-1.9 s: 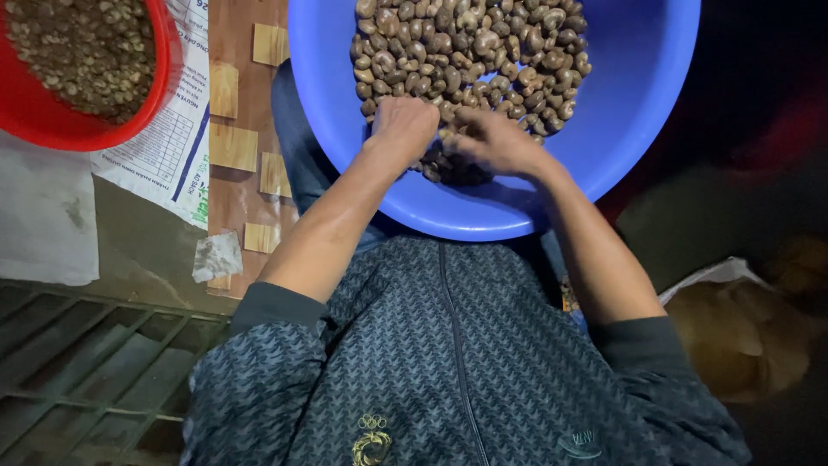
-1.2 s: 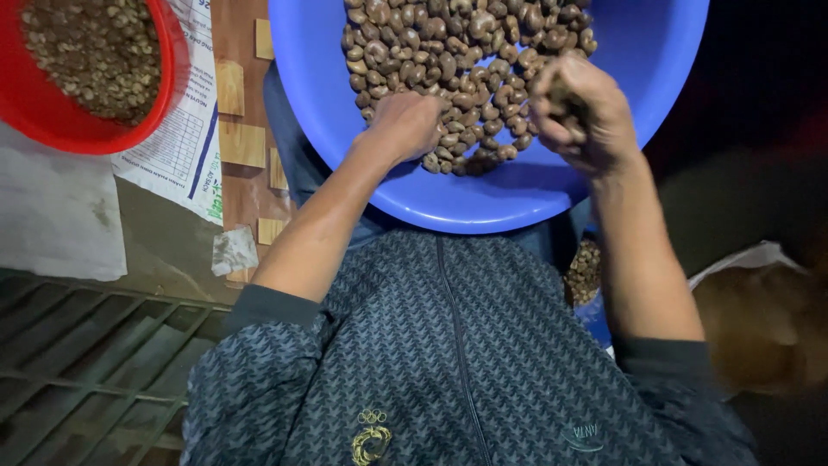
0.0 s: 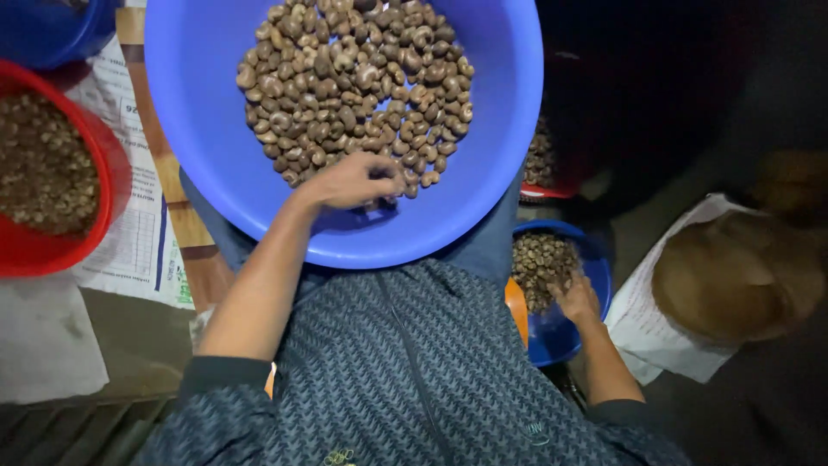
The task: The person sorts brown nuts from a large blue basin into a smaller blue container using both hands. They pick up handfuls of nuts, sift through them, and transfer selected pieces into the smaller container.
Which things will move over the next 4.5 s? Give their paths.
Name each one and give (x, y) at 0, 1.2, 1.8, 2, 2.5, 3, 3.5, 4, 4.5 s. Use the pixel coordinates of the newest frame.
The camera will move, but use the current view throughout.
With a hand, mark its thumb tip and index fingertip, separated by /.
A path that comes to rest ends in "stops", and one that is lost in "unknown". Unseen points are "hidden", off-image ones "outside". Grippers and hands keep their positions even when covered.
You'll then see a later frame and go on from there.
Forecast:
left hand: (394, 190)/(399, 189) (398, 185)/(409, 185) (350, 191)/(354, 194) (362, 202)/(358, 203) (365, 191)/(361, 187) (386, 196)/(391, 186) (321, 153)/(332, 151) (306, 162)/(317, 170) (292, 162)/(300, 155)
right hand: (555, 287)/(572, 274) (491, 153)/(488, 143) (405, 200)/(411, 196) (423, 193)/(425, 187) (412, 175)/(398, 160) (417, 142)/(411, 120) (423, 136)/(422, 120) (378, 126)/(378, 118) (414, 125)/(388, 108)

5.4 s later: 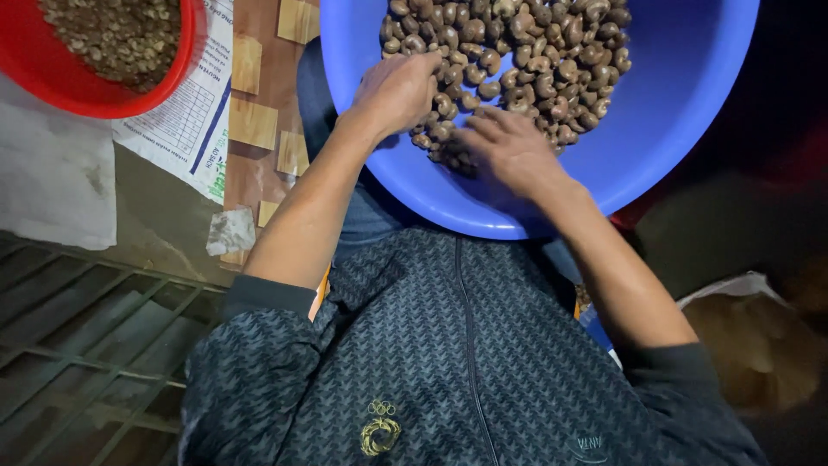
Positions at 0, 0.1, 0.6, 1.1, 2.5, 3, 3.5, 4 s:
left hand: (421, 80)/(433, 70) (421, 79)/(438, 55) (427, 130)/(421, 126) (451, 129)/(446, 134) (447, 87)/(436, 89) (421, 104)/(416, 108) (417, 116)/(414, 115) (422, 113)/(417, 115)
right hand: (487, 156)/(455, 129) (453, 153)/(417, 133) (557, 141)/(533, 93) (532, 127)/(536, 98) (430, 138)/(413, 123) (540, 130)/(532, 112) (460, 147)/(456, 137) (449, 145)/(452, 126)

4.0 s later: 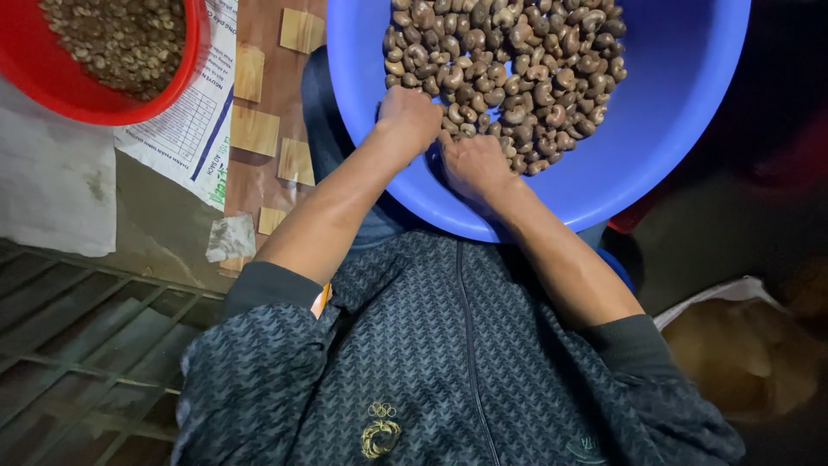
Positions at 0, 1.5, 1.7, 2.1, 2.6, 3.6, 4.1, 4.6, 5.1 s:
handful of brown nuts: hidden (497, 117) (486, 107) (532, 129) (655, 264) hidden hidden hidden hidden
left hand: (422, 121)/(417, 123) (416, 107)/(409, 111) (463, 80)/(452, 91) (538, 115)/(540, 90) (482, 90)/(478, 81) (429, 118)/(438, 78) (429, 133)/(423, 135) (426, 136)/(418, 142) (416, 108)/(412, 91)
right hand: (449, 152)/(451, 133) (508, 68)/(501, 98) (505, 72)/(482, 106) (566, 84)/(539, 115) (681, 251)/(669, 244) (600, 292)/(625, 292) (587, 119)/(600, 93) (432, 133)/(430, 90) (426, 125)/(421, 81)

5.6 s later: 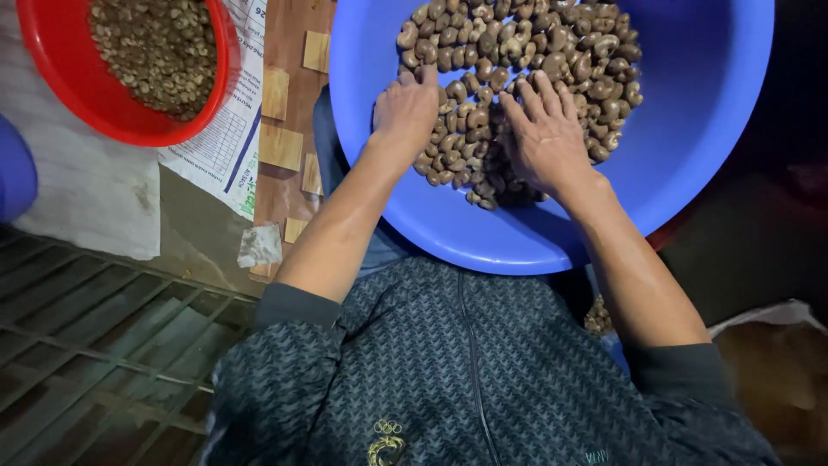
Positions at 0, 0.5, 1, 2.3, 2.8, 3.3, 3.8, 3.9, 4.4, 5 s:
handful of brown nuts: hidden hidden (562, 104) hidden hidden hidden (489, 168) (505, 169) (548, 133) (631, 309)
left hand: (417, 104)/(422, 73) (440, 100)/(450, 93) (436, 105)/(433, 108) (455, 144)/(461, 141) (466, 144)/(458, 147) (466, 144)/(458, 128) (477, 111)/(486, 108) (478, 103)/(482, 99) (533, 132)/(546, 103) (481, 159)/(485, 143)
right hand: (507, 130)/(508, 92) (494, 90)/(486, 71) (573, 91)/(569, 68) (496, 153)/(497, 141) (514, 167)/(518, 142) (499, 169)/(495, 162) (486, 152)/(485, 158) (500, 136)/(492, 152) (567, 101)/(550, 122) (646, 285)/(643, 291)

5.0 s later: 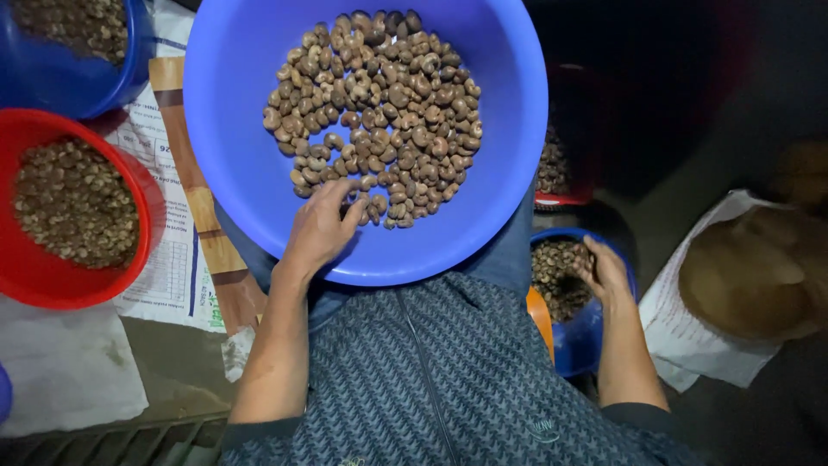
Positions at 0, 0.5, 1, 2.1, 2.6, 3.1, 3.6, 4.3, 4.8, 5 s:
left hand: (360, 203)/(359, 187) (360, 211)/(356, 193) (330, 195)/(330, 172) (330, 129)/(333, 83) (338, 186)/(329, 157) (336, 198)/(330, 176) (298, 138)/(296, 113) (306, 133)/(306, 116) (307, 123)/(302, 110) (357, 118)/(363, 92)
right hand: (585, 239)/(585, 244) (582, 238)/(601, 228) (402, 147)/(390, 113) (380, 133)/(379, 126) (333, 87)/(325, 77) (309, 81)/(319, 68) (328, 81)/(338, 93) (330, 74)/(316, 59) (322, 86)/(334, 83) (427, 72)/(404, 71)

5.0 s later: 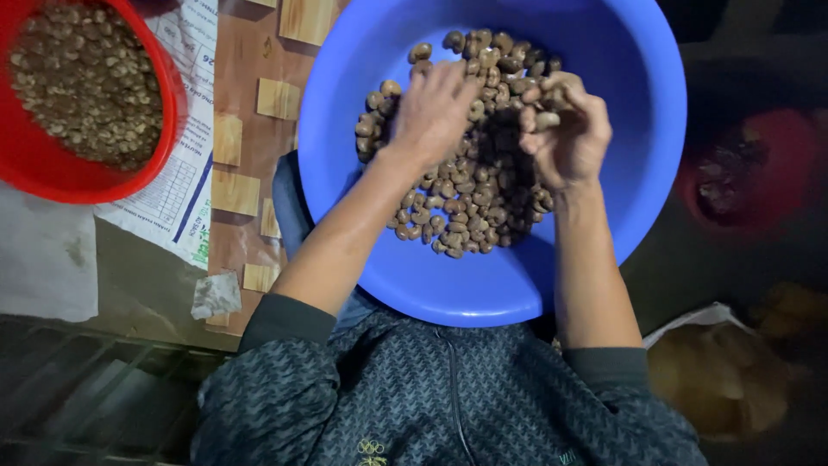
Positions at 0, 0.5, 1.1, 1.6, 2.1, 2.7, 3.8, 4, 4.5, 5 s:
handful of brown nuts: (550, 110) (545, 119) hidden hidden hidden (543, 118) (527, 113) (529, 101) (496, 135) (508, 152)
left hand: (455, 106)/(471, 85) (410, 144)/(440, 110) (412, 144)/(417, 133) (455, 108)/(461, 92) (462, 73)/(465, 71) (483, 113)/(474, 126) (462, 101)/(463, 96) (471, 112)/(478, 110) (458, 95)/(453, 88) (531, 144)/(545, 126)
right hand: (575, 88)/(549, 79) (540, 101)/(532, 94) (469, 93)/(487, 79) (516, 67)/(523, 91) (505, 77)/(509, 69) (530, 107)/(530, 108) (523, 94)/(533, 72) (523, 91)/(537, 78) (504, 103)/(494, 106) (510, 104)/(493, 117)

